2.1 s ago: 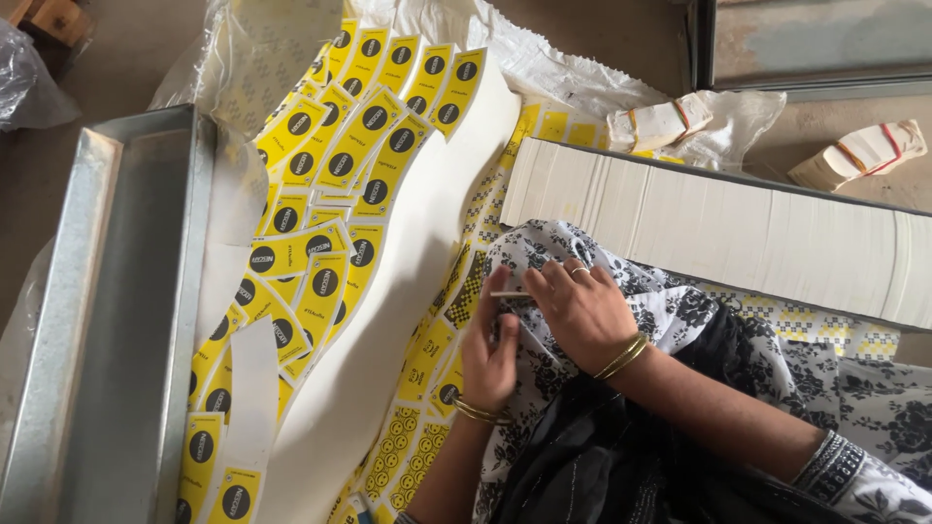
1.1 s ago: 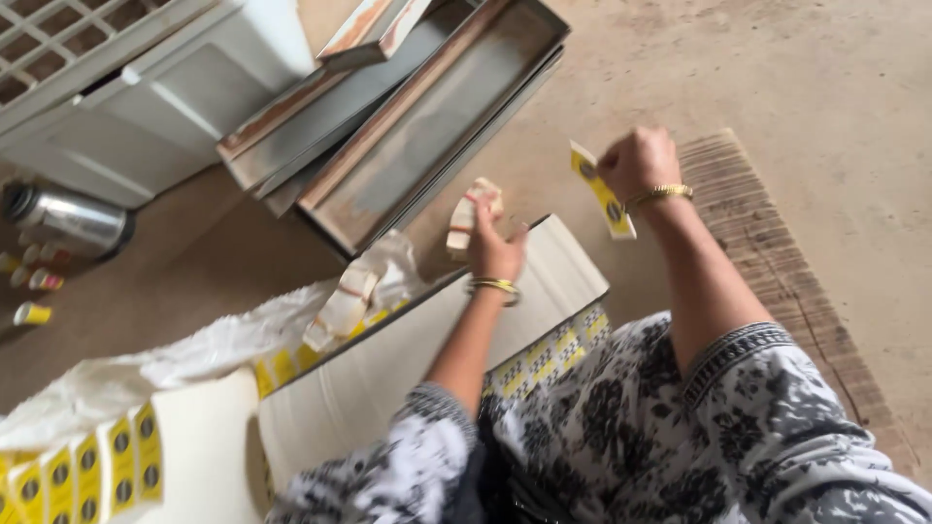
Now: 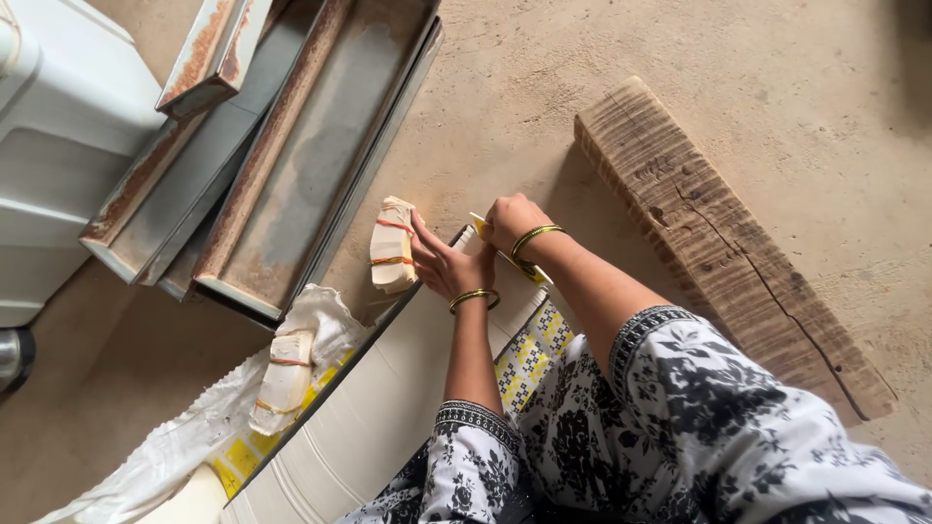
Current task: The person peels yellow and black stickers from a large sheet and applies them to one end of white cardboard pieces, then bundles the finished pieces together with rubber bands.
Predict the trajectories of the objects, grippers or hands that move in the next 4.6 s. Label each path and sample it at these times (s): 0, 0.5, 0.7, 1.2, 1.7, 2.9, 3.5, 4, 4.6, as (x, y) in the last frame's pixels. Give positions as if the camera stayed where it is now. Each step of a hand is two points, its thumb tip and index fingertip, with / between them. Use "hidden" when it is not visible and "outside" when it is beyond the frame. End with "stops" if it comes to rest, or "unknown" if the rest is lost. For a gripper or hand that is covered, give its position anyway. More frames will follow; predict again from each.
rubber-banded paper bundle: (393, 245) (393, 245) (393, 245) (393, 245) (393, 245) (393, 245) (393, 245) (393, 245) (410, 214)
left hand: (502, 229)/(409, 213) (501, 232)/(408, 211) (498, 231)/(408, 208) (497, 230)/(414, 205) (503, 234)/(419, 205) (503, 222)/(418, 208) (494, 235)/(413, 207) (492, 234)/(411, 205) (434, 234)/(403, 208)
right hand: (488, 234)/(494, 230) (489, 229)/(491, 221) (486, 229)/(490, 219) (535, 251)/(544, 226) (540, 247)/(540, 235) (497, 220)/(493, 214) (530, 258)/(544, 243) (534, 251)/(542, 234) (488, 182)/(497, 169)

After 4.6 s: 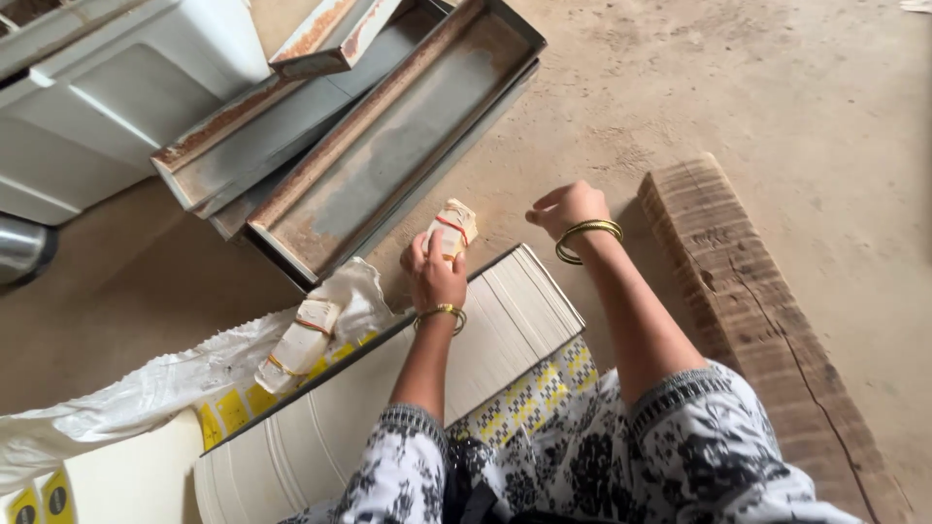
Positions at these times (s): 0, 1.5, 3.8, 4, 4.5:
rubber-banded paper bundle: (450, 234) (562, 216) (484, 255) stops
left hand: (466, 257)/(445, 227) (587, 252)/(572, 214) outside outside outside
right hand: (531, 223)/(540, 214) outside (508, 374)/(495, 359) outside outside

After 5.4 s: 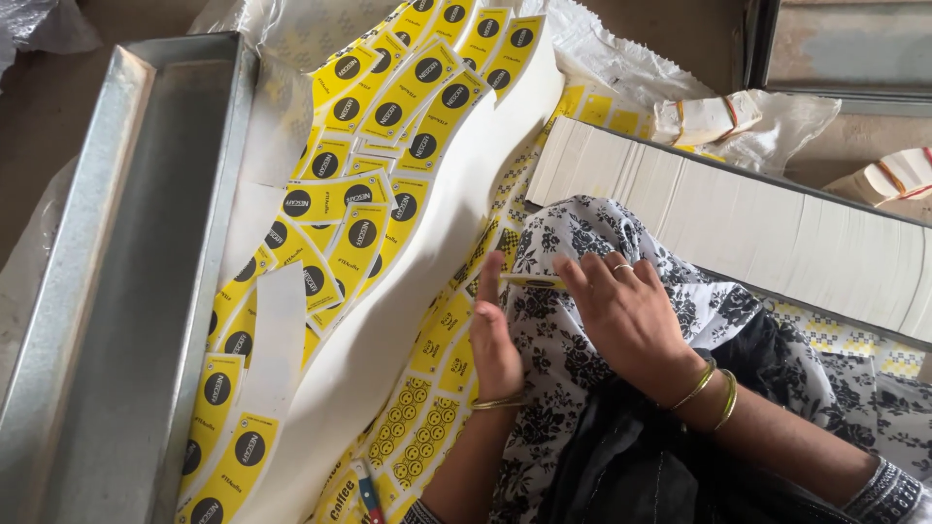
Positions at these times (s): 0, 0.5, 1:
thin stack of yellow printed paper pieces: (536, 281) (541, 287) (828, 234)
left hand: (482, 306)/(496, 254) (536, 292)/(532, 266) (784, 220)/(790, 205)
right hand: (583, 293)/(564, 258) (586, 300)/(575, 268) (883, 260)/(895, 231)

